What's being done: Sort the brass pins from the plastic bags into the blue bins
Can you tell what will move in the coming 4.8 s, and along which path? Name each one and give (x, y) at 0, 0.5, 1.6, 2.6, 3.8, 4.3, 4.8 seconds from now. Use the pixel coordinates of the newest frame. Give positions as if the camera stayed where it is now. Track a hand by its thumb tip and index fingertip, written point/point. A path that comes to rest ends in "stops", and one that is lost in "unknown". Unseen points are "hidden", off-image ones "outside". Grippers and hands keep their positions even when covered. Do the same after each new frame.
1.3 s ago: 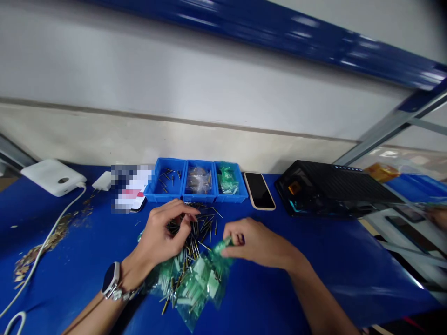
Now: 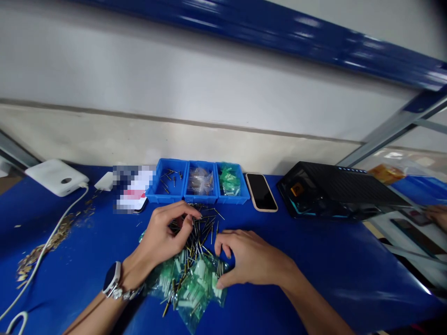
green plastic bag of white parts: (217, 283) (209, 216) (230, 186) hidden hidden hidden hidden
green plastic bag of white parts: (202, 271) (202, 271) (212, 271) (227, 203) (231, 186) (231, 186) hidden
green plastic bag of white parts: (191, 300) (191, 300) (191, 300) (191, 300) (199, 246) (206, 208) (227, 202)
left hand: (193, 217)/(201, 219) (206, 223)/(211, 211) (191, 219)/(200, 218) (192, 219)/(205, 215) (194, 217)/(204, 216) (199, 212)/(208, 204) (184, 208)/(197, 209)
right hand: (222, 293)/(220, 257) (221, 214)/(220, 213) (220, 290)/(214, 265) (237, 206)/(239, 218) (205, 241)/(211, 242) (215, 219)/(215, 201) (237, 200)/(235, 210)

